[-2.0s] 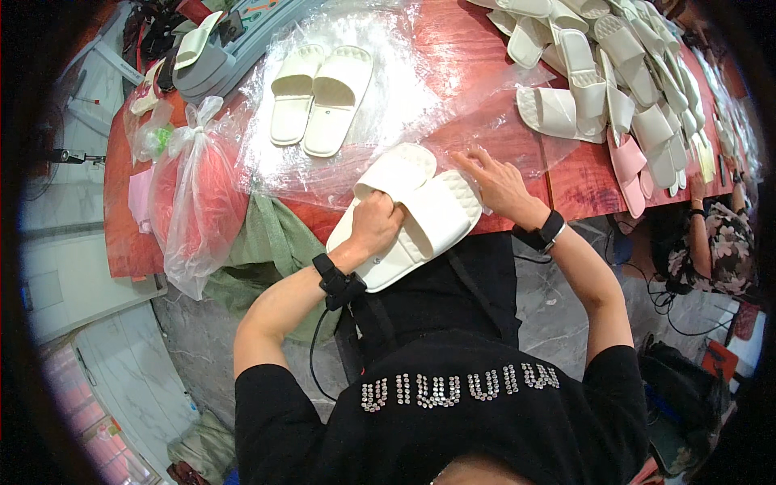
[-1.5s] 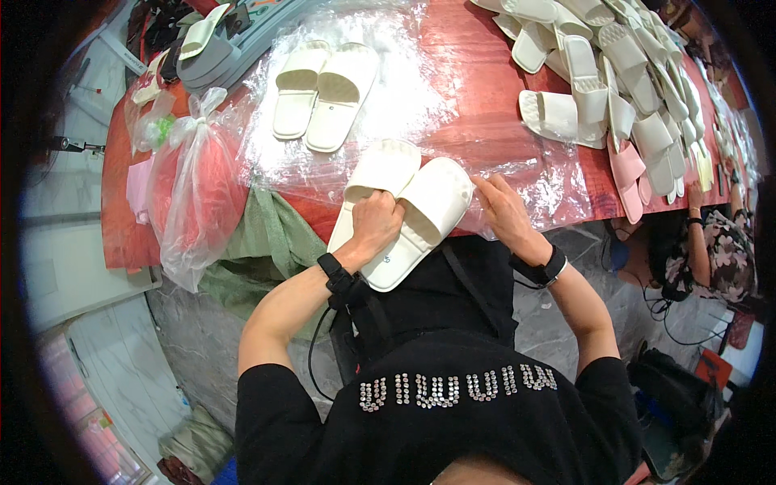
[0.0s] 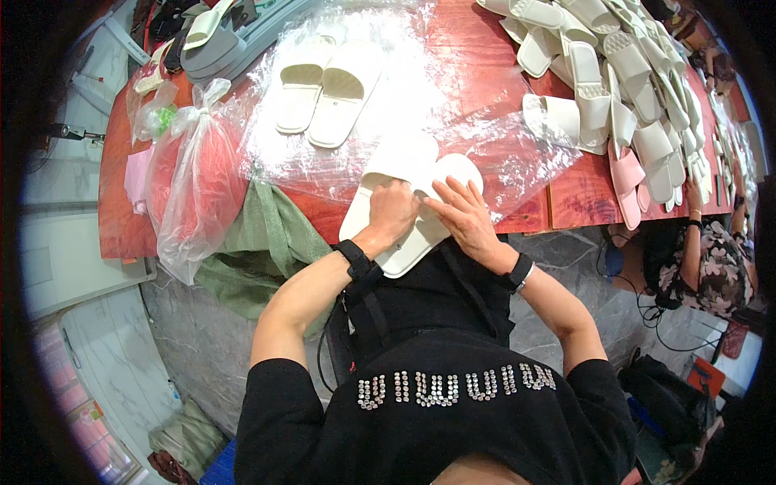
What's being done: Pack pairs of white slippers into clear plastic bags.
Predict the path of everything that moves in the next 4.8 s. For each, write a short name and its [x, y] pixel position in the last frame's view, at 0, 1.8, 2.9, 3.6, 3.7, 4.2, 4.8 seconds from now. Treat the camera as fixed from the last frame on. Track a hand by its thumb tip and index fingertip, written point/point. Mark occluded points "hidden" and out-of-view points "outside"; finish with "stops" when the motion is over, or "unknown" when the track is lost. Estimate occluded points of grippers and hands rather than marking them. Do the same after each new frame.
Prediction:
pair of white slippers: [412, 204] [429, 187] [452, 198] [504, 119] [502, 121] [477, 99] [455, 133]
clear plastic bag: [503, 158] [459, 156] [468, 166] [501, 110] [497, 100] [473, 106] [448, 162]
left hand: [413, 197]/[404, 194] [389, 158]/[387, 136] [418, 186]/[427, 176] [357, 35]/[380, 28] [350, 13]/[376, 7] [369, 88]/[380, 81] [415, 243]/[433, 231]
right hand: [441, 217]/[427, 198] [475, 211]/[486, 200] [490, 196]/[501, 178] [611, 135]/[582, 124] [627, 119]/[596, 107] [549, 151]/[560, 120] [500, 217]/[497, 212]

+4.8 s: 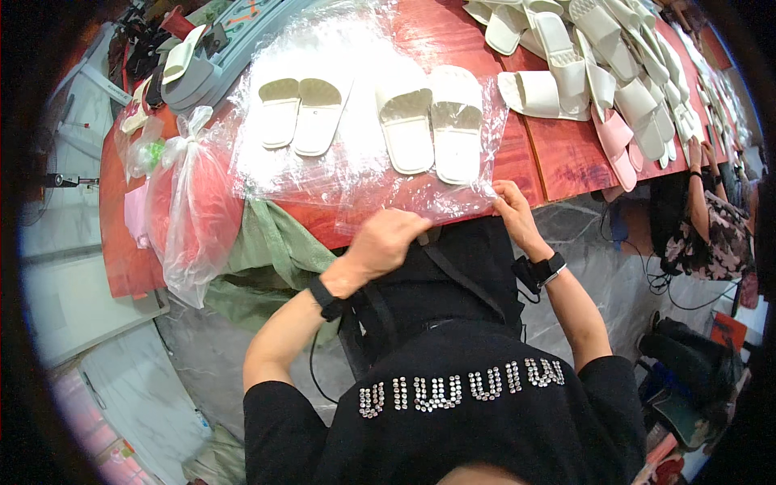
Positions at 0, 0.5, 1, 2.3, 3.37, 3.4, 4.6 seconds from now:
pair of white slippers: [432, 121] [431, 120] [436, 114] [421, 144] [421, 144] [421, 144] [423, 155]
clear plastic bag: [430, 152] [436, 147] [447, 139] [439, 147] [424, 167] [424, 167] [427, 155]
left hand: [410, 235]/[425, 220] [447, 176]/[434, 149] [424, 171]/[422, 142] [398, 224]/[414, 208] [366, 235]/[376, 211] [371, 232]/[380, 213] [403, 183]/[367, 145]
right hand: [492, 197]/[488, 193] [473, 200]/[473, 191] [485, 211]/[485, 206] [460, 217]/[454, 199] [478, 221]/[468, 209] [478, 220]/[469, 209] [469, 168]/[481, 157]

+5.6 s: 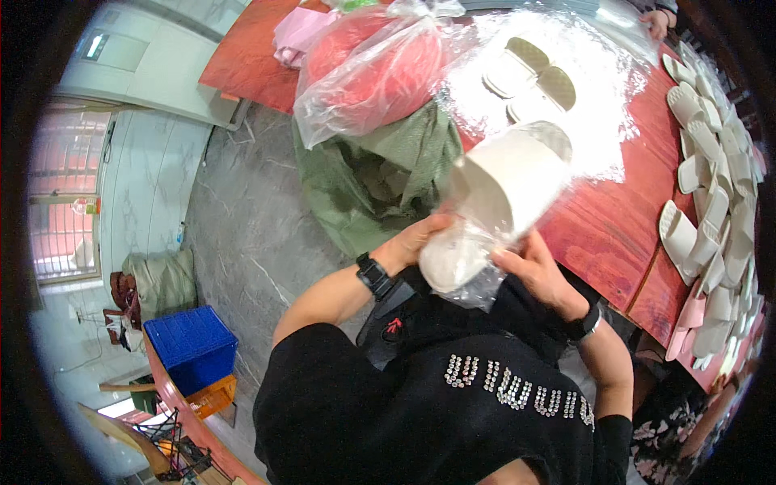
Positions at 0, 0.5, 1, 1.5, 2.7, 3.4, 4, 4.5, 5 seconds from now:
pair of white slippers: [500, 204] [358, 227] [369, 215] [389, 188] hidden hidden hidden hidden hidden
clear plastic bag: [495, 216] [361, 227] [372, 215] [391, 191] hidden hidden hidden hidden hidden
clear plastic bag: hidden hidden hidden hidden [572, 139] [564, 127] [618, 169] [654, 243] [624, 212]
left hand: [450, 216]/[473, 204] [344, 260]/[367, 261] [348, 240]/[367, 242] [395, 209]/[398, 205] [393, 185]/[402, 187] [532, 74]/[528, 71] [536, 76]/[531, 71] [611, 283]/[647, 263] [596, 181]/[596, 189]
right hand: [495, 249]/[495, 214] [346, 264]/[350, 261] [405, 210]/[407, 203] [427, 235]/[427, 234] [567, 161]/[584, 149] [584, 151]/[596, 150] [643, 252]/[657, 237] [638, 260]/[644, 252] [633, 260]/[629, 258]

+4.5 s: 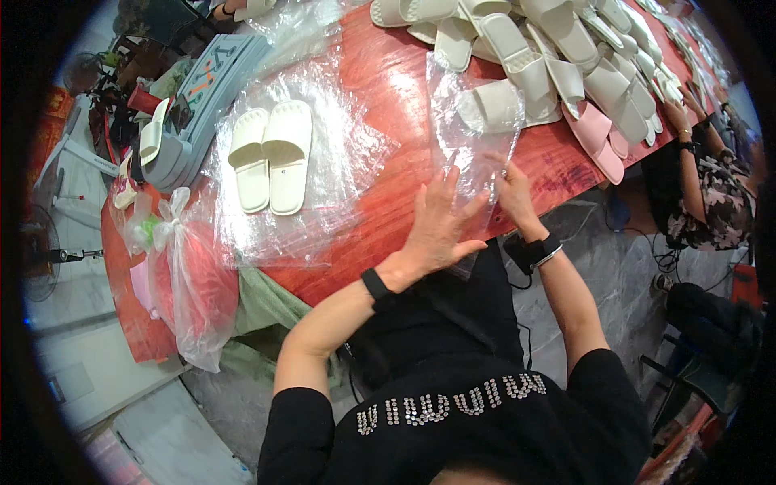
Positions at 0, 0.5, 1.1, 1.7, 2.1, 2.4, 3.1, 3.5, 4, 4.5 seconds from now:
clear plastic bag: [473, 152] [427, 164] [462, 175] [417, 173] [413, 172] [406, 149] [411, 171] [415, 142] stops
white slipper: [561, 27] [561, 27] [561, 27] [561, 27] [561, 27] [561, 27] [561, 27] [561, 27] [538, 16] [481, 56]
white slipper: hidden hidden hidden hidden hidden hidden [580, 6] [580, 6] [580, 6] [519, 20]
white slipper: hidden hidden hidden hidden hidden hidden outside outside outside [551, 3]
left hand: [472, 231]/[476, 185] [380, 175]/[389, 179] [420, 200]/[443, 180] [362, 163]/[333, 149] [389, 147]/[393, 137] [332, 177]/[337, 177] [381, 242]/[395, 214] [406, 223]/[400, 188] [403, 233]/[401, 203] [371, 219]/[370, 196]
right hand: [485, 173]/[483, 160] [479, 181]/[477, 182] [475, 177]/[476, 171] [501, 149]/[500, 151] [490, 154]/[505, 113] [448, 182]/[485, 135] [424, 167]/[415, 142] [508, 50]/[509, 42] [553, 19]/[567, 5] [517, 45]/[521, 40]

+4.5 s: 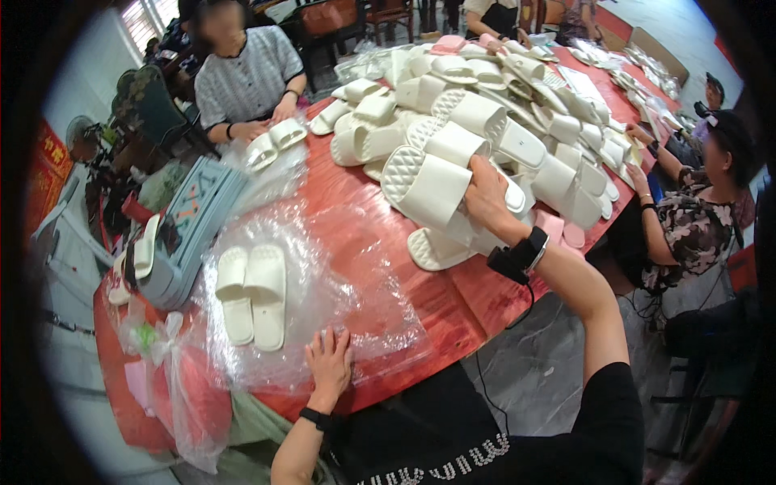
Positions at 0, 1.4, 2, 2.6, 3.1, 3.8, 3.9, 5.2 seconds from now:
clear plastic bag: [352, 303] [329, 385] [288, 398] [346, 366] [352, 380] [318, 403] [319, 403] [351, 430]
white slipper: [430, 194] [370, 262] stops
white slipper: [461, 152] [393, 236] [393, 236] [393, 236] [393, 236] [390, 211] [390, 211] [333, 322]
white slipper: [489, 126] [438, 214] stops
left hand: [349, 350]/[346, 331] [317, 379]/[310, 378] [260, 370]/[266, 367] [324, 352]/[322, 352] [393, 277]/[394, 280] [418, 224]/[405, 213] [415, 224]/[404, 213] [319, 307]/[307, 279]
right hand: [463, 175]/[466, 168] [372, 362]/[356, 355] [388, 364]/[368, 366] [401, 349]/[385, 340] [362, 358]/[344, 347] [392, 404]/[360, 404] [392, 404]/[360, 403] [390, 401]/[365, 400]

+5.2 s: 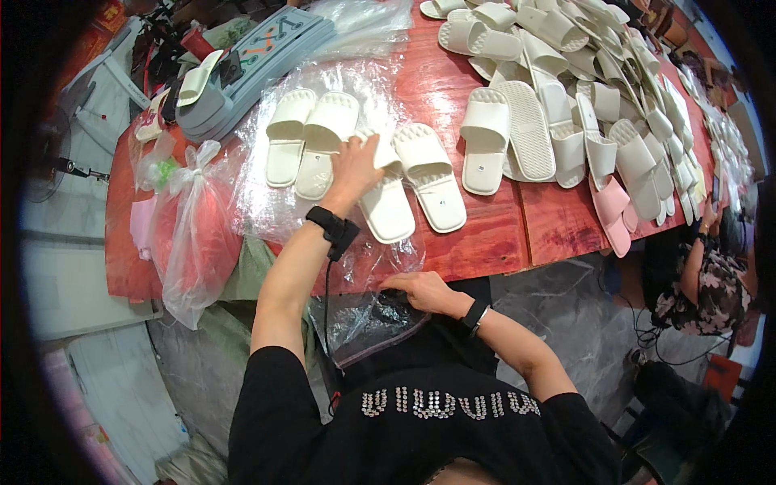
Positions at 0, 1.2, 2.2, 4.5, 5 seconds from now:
clear plastic bag: [366, 309] [402, 236] [420, 194] [368, 222] [377, 229]
white slipper: [429, 176] [348, 148] [375, 335] [401, 207] [404, 227]
white slipper: [383, 192] [358, 77] [387, 279] [346, 211] [346, 225]
left hand: [377, 170]/[375, 138] [335, 129]/[349, 119] [364, 287]/[373, 267] [408, 229]/[392, 208] [384, 284]/[376, 250]
right hand: [410, 293]/[385, 284] [422, 258]/[414, 251] [428, 257]/[405, 224] [424, 309]/[402, 287] [433, 280]/[415, 256]

